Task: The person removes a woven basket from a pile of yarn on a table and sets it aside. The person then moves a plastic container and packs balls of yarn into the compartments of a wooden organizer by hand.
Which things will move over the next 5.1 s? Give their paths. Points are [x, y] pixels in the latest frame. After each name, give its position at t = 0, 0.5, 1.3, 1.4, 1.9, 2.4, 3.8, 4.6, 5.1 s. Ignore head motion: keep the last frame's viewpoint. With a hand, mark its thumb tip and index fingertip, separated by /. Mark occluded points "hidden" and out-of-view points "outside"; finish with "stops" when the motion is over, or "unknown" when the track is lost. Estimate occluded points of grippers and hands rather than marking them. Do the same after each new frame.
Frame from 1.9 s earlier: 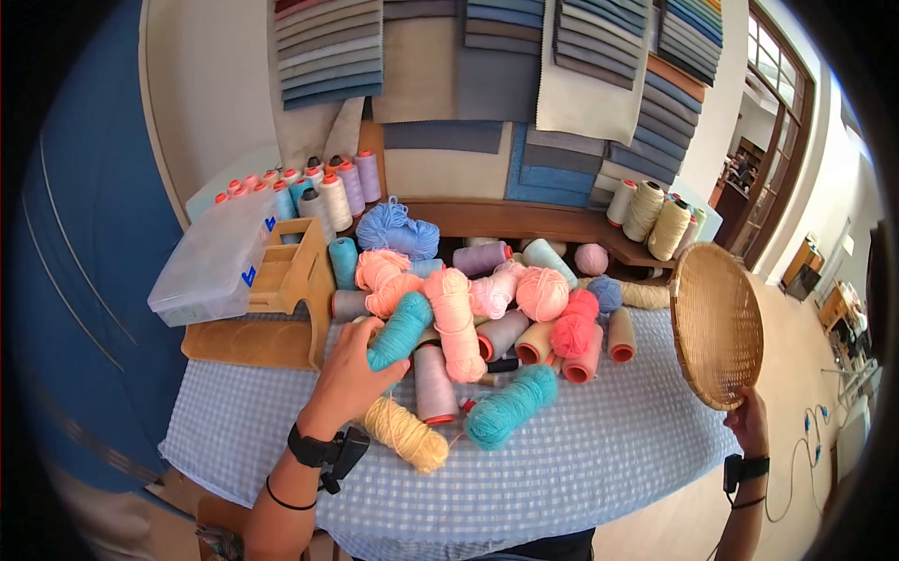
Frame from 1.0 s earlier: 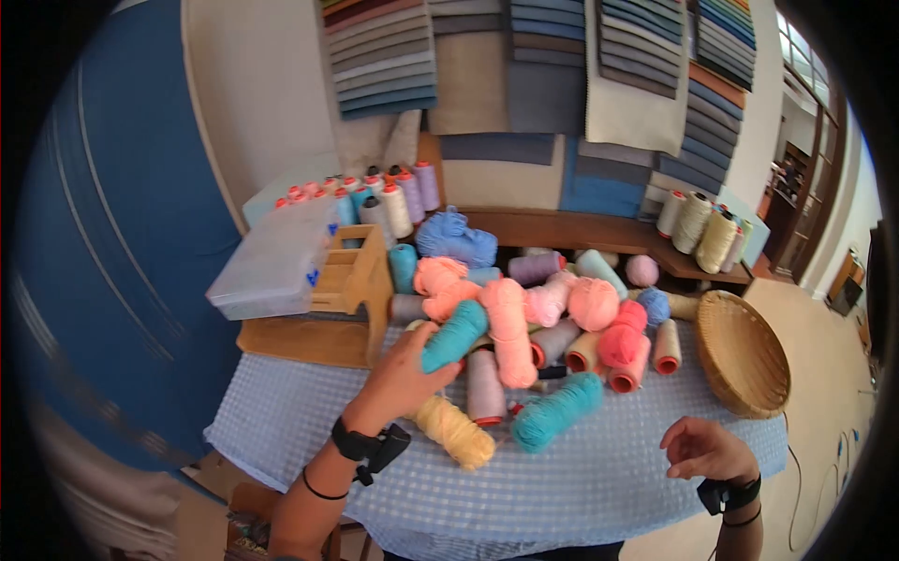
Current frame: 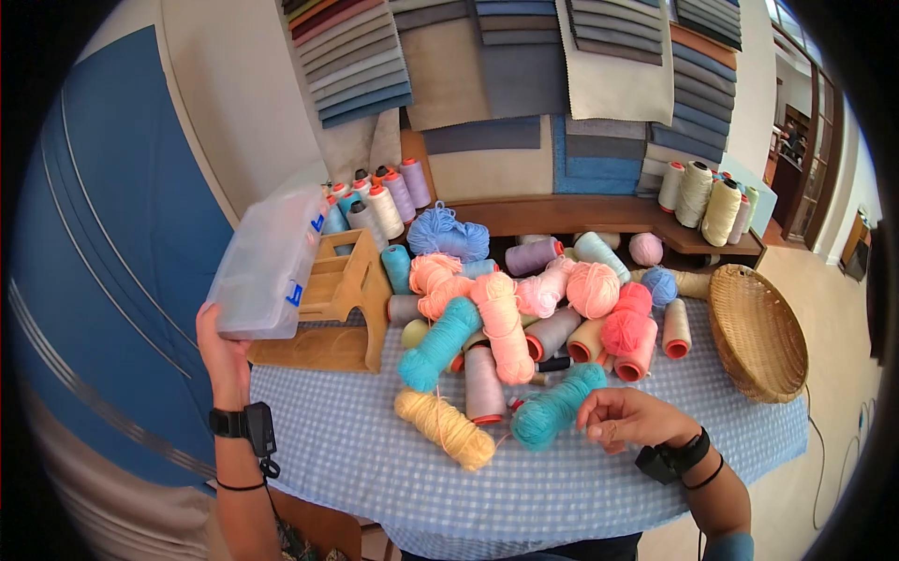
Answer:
clear plastic box: [267, 262] [559, 481] [585, 474] [586, 472] [534, 511] stops
wooden organizer: [334, 299] [334, 299] [334, 299] [334, 299] [275, 290] [600, 341] [682, 395] [726, 379] [710, 392]
teal yarn skein: [440, 342] [440, 342] [440, 342] [440, 342] [440, 342] [440, 342] [534, 387] [603, 371] [554, 351]
yellow yarn skein: [445, 428] [445, 428] [445, 428] [445, 428] [445, 428] [445, 428] [445, 428] [439, 413] [609, 420]
left hand: [213, 303]/[221, 293] [448, 461]/[459, 419] [268, 305]/[296, 305] [267, 294]/[289, 290] [214, 296]/[230, 285] [537, 432]/[560, 367] [527, 415]/[531, 393] [413, 448]/[426, 395] [594, 444]/[584, 399]
right hand: [590, 433]/[580, 428] [673, 399]/[627, 366] [654, 439]/[662, 400] [656, 442]/[665, 397] [669, 438]/[677, 381] [738, 447]/[764, 342] [764, 443]/[763, 386] [773, 452]/[774, 403] [782, 449]/[784, 402]

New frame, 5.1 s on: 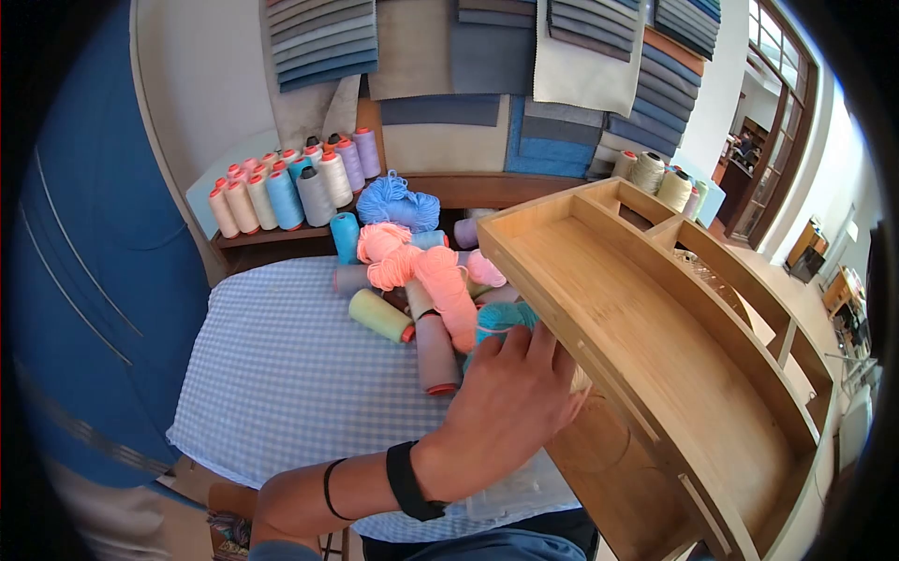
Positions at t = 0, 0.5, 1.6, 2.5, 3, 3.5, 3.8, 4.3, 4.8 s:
wooden organizer: [660, 365] [690, 363] [676, 362] [692, 350] [675, 340] [656, 330] [675, 312] [744, 301] [749, 303]
teal yarn skein: [508, 320] [567, 325] [546, 312] [570, 297] [549, 287] [527, 278] [556, 257] [662, 229] [669, 231]
teal yarn skein: [510, 360] [510, 360] [510, 360] [600, 422] [593, 379] [608, 349] [604, 326] [701, 290] [707, 296]
yellow yarn skein: [579, 379] [596, 363] [569, 350] [594, 331] [577, 317] [557, 302] [582, 287] [681, 255] [687, 259]
long peach yarn skein: [447, 296] [457, 306] [595, 399] [643, 377] [664, 423] [683, 475] [683, 475] [669, 460] [640, 455]
left hand: [563, 405]/[550, 360] [431, 292]/[456, 270] [544, 371]/[531, 335] [545, 459]/[562, 398] [560, 413]/[563, 367] [593, 384]/[591, 340] [627, 496]/[642, 475] [659, 433]/[670, 422] [595, 453]/[625, 415]
right hand: [743, 411]/[739, 369] [748, 406]/[744, 369] [761, 409]/[757, 380] [775, 417]/[771, 392] unknown

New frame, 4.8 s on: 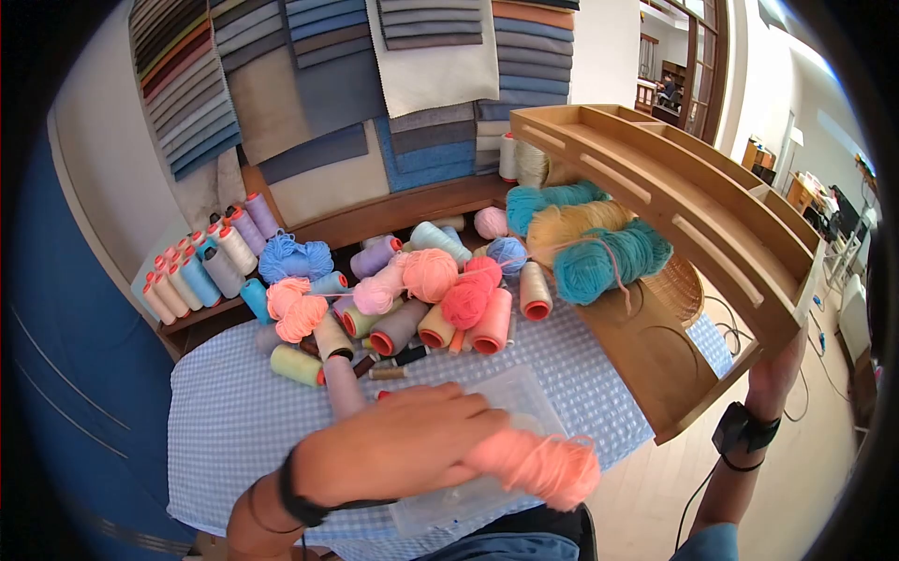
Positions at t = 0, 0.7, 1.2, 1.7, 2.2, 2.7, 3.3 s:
wooden organizer: [671, 252] [601, 282] [618, 282] [588, 284] [555, 291] [516, 285] [451, 299]
teal yarn skein: [552, 205] [454, 270] [479, 265] [437, 271] [377, 291] [364, 282] [302, 314]
teal yarn skein: [611, 261] [522, 323] [539, 313] [496, 317] [447, 346] [424, 328] [365, 360]
yellow yarn skein: [576, 229] [483, 291] [506, 284] [462, 290] [406, 316] [388, 302] [328, 335]
long peach yarn skein: [534, 464] [562, 361] [574, 353] [551, 343] [567, 412] [583, 497] hidden
loose peach yarn bundle: [295, 309] [295, 309] [290, 303] [441, 448] [519, 446] [472, 376] [428, 398]
left hand: [475, 470]/[502, 426] [409, 357]/[396, 318] [308, 320]/[300, 296] [410, 523]/[404, 475] [481, 474]/[514, 448] [461, 516]/[474, 500] [354, 496]/[366, 495]
right hand: [800, 300]/[784, 276] [742, 326]/[732, 294] [763, 313]/[737, 288] [745, 306]/[716, 284] [735, 307]/[706, 294] [681, 285]/[653, 258] [621, 268]/[592, 243]

